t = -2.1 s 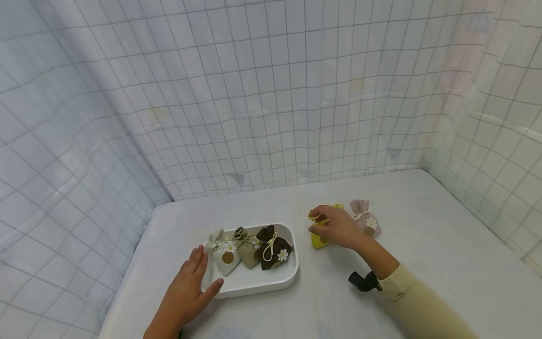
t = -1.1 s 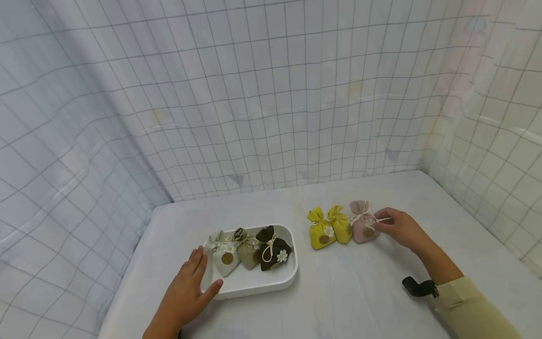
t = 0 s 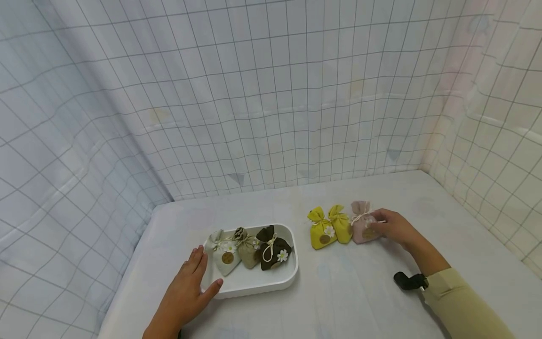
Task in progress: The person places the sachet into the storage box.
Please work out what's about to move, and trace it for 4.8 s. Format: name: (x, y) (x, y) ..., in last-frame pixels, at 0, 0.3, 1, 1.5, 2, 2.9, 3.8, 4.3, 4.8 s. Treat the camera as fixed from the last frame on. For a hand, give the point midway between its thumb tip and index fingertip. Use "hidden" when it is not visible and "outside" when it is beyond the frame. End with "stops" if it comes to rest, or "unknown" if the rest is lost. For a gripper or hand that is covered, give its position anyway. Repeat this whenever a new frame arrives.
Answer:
pink sachet: (364, 224) (365, 224) (365, 224) (364, 222) (360, 219) (335, 226) (299, 235) (272, 246) (253, 253)
right hand: (359, 222) (360, 222) (361, 221) (362, 217) (357, 215) (330, 220) (295, 230) (270, 238) (251, 246)

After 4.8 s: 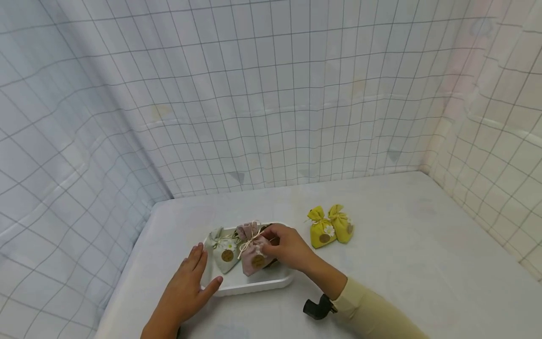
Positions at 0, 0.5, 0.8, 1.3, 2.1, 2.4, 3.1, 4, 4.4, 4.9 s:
pink sachet: (253, 251) (240, 259) (233, 261) (229, 263) (223, 268) (224, 267) stops
right hand: (251, 244) (238, 251) (232, 256) (228, 260) (225, 266) (224, 263) (247, 239) (336, 206) (338, 213) (335, 215)

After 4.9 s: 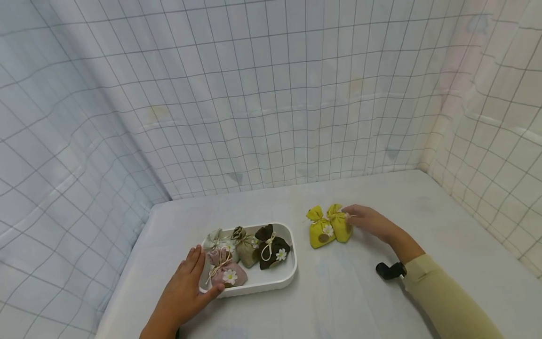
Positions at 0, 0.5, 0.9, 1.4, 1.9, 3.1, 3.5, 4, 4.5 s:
yellow sachet: (340, 224) (340, 224) (340, 224) (341, 224) (341, 224) (326, 217) (319, 217) (311, 217) (303, 222)
right hand: (334, 215) (334, 216) (332, 216) (333, 216) (334, 216) (322, 210) (315, 208) (306, 210) (297, 215)

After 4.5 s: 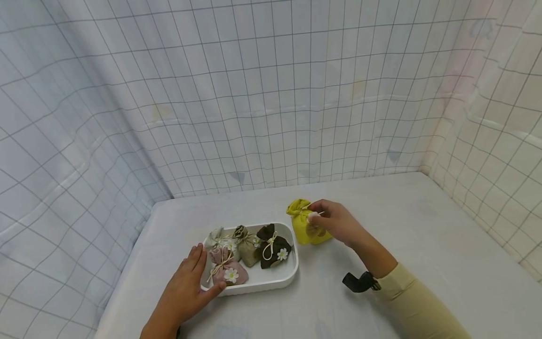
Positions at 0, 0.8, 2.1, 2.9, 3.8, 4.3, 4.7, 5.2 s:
yellow sachet: (305, 222) (283, 235) (253, 262) (252, 266) stops
right hand: (298, 215) (279, 227) (249, 255) (248, 259) (294, 225) (316, 220) stops

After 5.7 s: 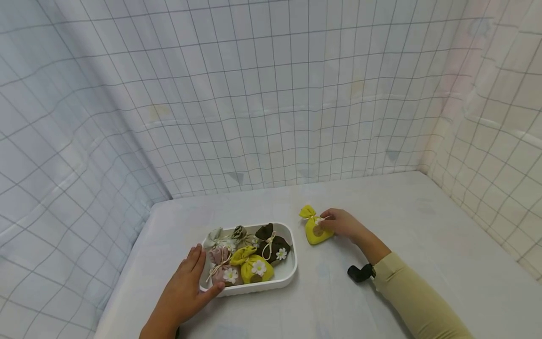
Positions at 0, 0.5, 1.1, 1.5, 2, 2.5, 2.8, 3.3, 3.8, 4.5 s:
yellow sachet: (317, 227) (318, 227) (316, 227) (312, 225) (304, 224) (294, 231) (287, 237) (277, 249) (274, 257) (272, 263)
right hand: (310, 222) (312, 221) (311, 220) (307, 218) (300, 218) (290, 223) (283, 228) (273, 240) (267, 249) (266, 259)

